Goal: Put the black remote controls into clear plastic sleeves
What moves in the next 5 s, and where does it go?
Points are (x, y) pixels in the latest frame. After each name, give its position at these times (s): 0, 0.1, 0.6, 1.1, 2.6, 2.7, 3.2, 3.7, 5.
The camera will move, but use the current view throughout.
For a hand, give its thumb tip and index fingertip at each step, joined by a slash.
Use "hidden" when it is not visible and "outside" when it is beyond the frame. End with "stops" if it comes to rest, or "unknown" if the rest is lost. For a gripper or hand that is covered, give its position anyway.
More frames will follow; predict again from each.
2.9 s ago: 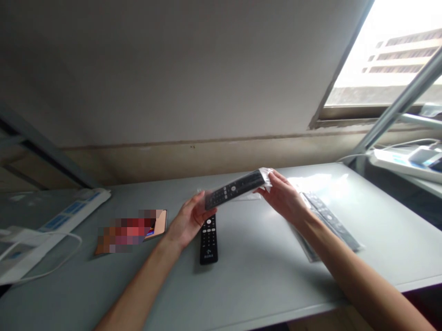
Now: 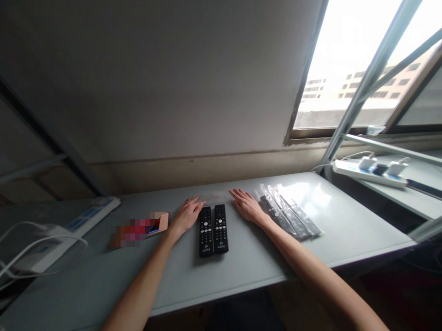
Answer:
black remote control: (280, 218) (280, 218) (280, 218) (280, 218) (267, 218) (265, 210) (261, 208) (262, 206) (269, 201)
clear plastic sleeve: (278, 214) (278, 214) (278, 214) (278, 214) (264, 214) (263, 206) (261, 205) (262, 201) (264, 195)
left hand: (202, 204)/(205, 203) (200, 202)/(203, 203) (200, 199)/(204, 198) (211, 205)/(217, 201) (207, 205)/(211, 196) (208, 207)/(212, 199) (205, 205)/(208, 194) (202, 202)/(207, 197) (197, 197)/(201, 192)
right hand: (233, 202)/(230, 192) (232, 201)/(230, 192) (231, 215)/(225, 210) (213, 230)/(213, 225) (265, 219)/(258, 204) (250, 209)/(242, 196) (245, 201)/(243, 206) (240, 201)/(236, 199) (265, 204)/(262, 190)

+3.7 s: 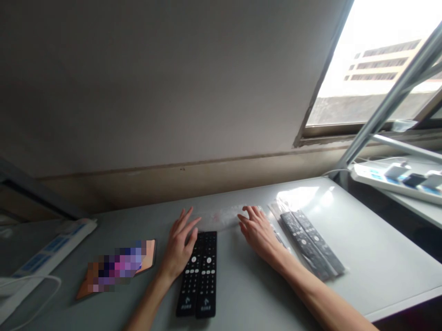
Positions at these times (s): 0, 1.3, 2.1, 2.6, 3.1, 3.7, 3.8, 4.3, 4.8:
black remote control: (271, 237) (282, 238) (238, 222) (234, 226) (218, 239) (211, 219) (213, 217) (197, 225) (191, 234)
clear plastic sleeve: (271, 231) (275, 229) (231, 218) (227, 222) (213, 238) (206, 220) (208, 217) (209, 204) (233, 209)
left hand: (196, 228)/(202, 219) (189, 226)/(194, 215) (212, 242)/(211, 229) (206, 233)/(202, 219) (210, 244)/(206, 232) (185, 227)/(183, 221) (186, 229)/(184, 222) (183, 234)/(192, 224) (198, 247)/(198, 214)
right hand: (243, 222)/(238, 218) (276, 235)/(272, 216) (235, 221)/(229, 211) (231, 228)/(226, 218) (228, 245)/(221, 231) (234, 221)/(237, 225) (238, 216)/(242, 227) (229, 173)/(236, 180) (248, 203)/(258, 200)

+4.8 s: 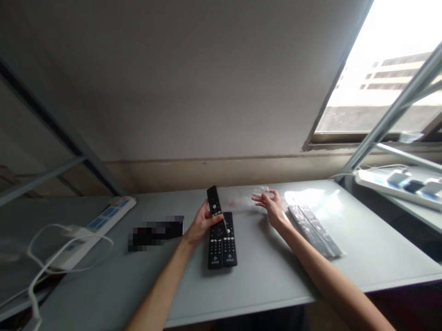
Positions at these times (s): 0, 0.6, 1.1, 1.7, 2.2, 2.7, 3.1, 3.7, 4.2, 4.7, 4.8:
black remote control: (216, 210) (244, 235) (242, 235) stops
clear plastic sleeve: (247, 196) (242, 196) (235, 200) (231, 201) stops
left hand: (224, 216)/(220, 196) (247, 238)/(254, 230) (244, 235)/(250, 226) (248, 239)/(248, 221) (244, 233)/(243, 217) (236, 228)/(238, 208) (230, 222)/(228, 200) (214, 209)/(218, 211) (212, 208)/(215, 210) stops
right hand: (261, 191)/(269, 191) (264, 192)/(268, 189) (260, 201)/(257, 194) (248, 204)/(241, 195) (240, 212)/(235, 200) (240, 213)/(237, 196) (237, 214)/(236, 198) (244, 209)/(240, 204) (281, 207)/(280, 196) (304, 235)/(302, 223) (303, 236)/(301, 224)

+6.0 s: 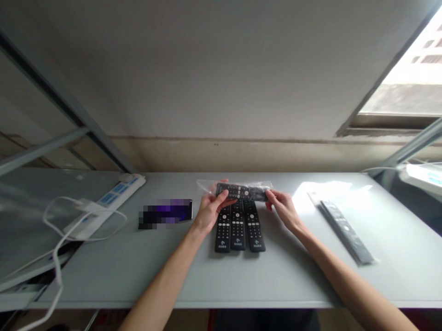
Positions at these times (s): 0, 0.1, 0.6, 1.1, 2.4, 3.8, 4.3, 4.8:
black remote control: (242, 192) (240, 191) (243, 192) (234, 190) (206, 192) (226, 193) (267, 207) (271, 234)
clear plastic sleeve: (234, 190) (234, 190) (239, 192) (253, 173) (249, 188) (245, 190) stops
left hand: (229, 192)/(228, 181) (227, 190)/(226, 181) (222, 188)/(223, 186) (220, 188)/(225, 187) (216, 188)/(213, 189) (230, 191)/(231, 200) (233, 197)/(236, 204) (226, 194)/(229, 203)
right hand: (267, 190)/(270, 208) (264, 193)/(270, 210) (269, 184)/(274, 184) (278, 150)/(286, 150) (269, 180)/(274, 174) (255, 194)/(246, 195) (265, 194)/(268, 198) (266, 221)/(278, 227)

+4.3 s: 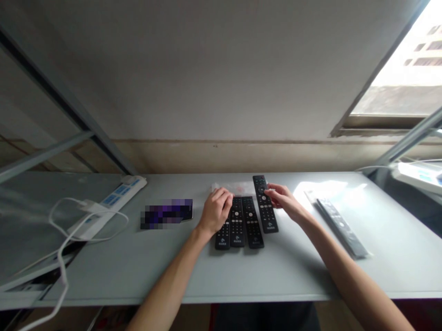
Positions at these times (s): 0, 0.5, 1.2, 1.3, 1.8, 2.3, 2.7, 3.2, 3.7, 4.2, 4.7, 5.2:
black remote control: (264, 204) (268, 230) stops
black remote control: (341, 227) (341, 227) (341, 227) (341, 227) (341, 227) (341, 227) (342, 227) (244, 201) (240, 189) (239, 188) (231, 185) (220, 179)
clear plastic sleeve: (338, 223) (338, 223) (338, 223) (338, 223) (338, 223) (338, 223) (337, 223) (234, 193) (231, 186) (235, 188) (255, 166) (269, 173)
left hand: (232, 196)/(235, 202) (226, 193)/(229, 202) (219, 190)/(222, 199) (219, 190)/(223, 196) (222, 192)/(225, 194) (223, 191)/(228, 192) (223, 191)/(229, 195) (237, 196)/(237, 202) (224, 186)/(226, 190) (217, 183)/(220, 183) (219, 184)/(218, 187) (224, 190)/(222, 184)
right hand: (263, 192)/(266, 197) (264, 218)/(276, 224) (260, 190)/(259, 200) (261, 189)/(258, 194) (260, 188)/(255, 194) (316, 205)/(318, 193) (327, 220)/(330, 209) (244, 209)/(238, 196) (258, 193)/(265, 202) (268, 183)/(272, 194) (288, 148)/(290, 154) (298, 170)/(302, 173)

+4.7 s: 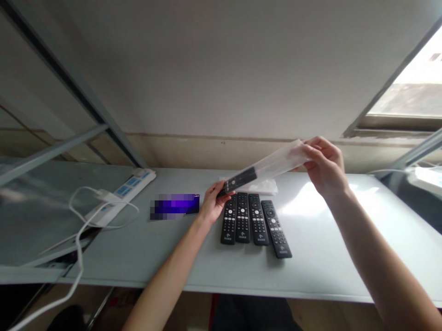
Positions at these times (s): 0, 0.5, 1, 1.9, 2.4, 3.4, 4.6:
black remote control: (238, 182) (228, 176) (224, 178) (220, 176) (218, 177) (297, 214) (282, 227)
clear plastic sleeve: (268, 165) (278, 172) (260, 183) (252, 185) stops
left hand: (226, 180)/(225, 183) (231, 187)/(229, 181) (230, 185)/(230, 179) (226, 183)/(224, 176) (225, 184)/(223, 180) (245, 199)/(238, 211) (234, 194)/(222, 207)
right hand: (299, 148)/(301, 154) (306, 170)/(310, 173) (283, 177)/(285, 174) (277, 184)/(273, 176) (274, 189)/(266, 190) (289, 192)/(300, 206) (276, 201)/(292, 217)

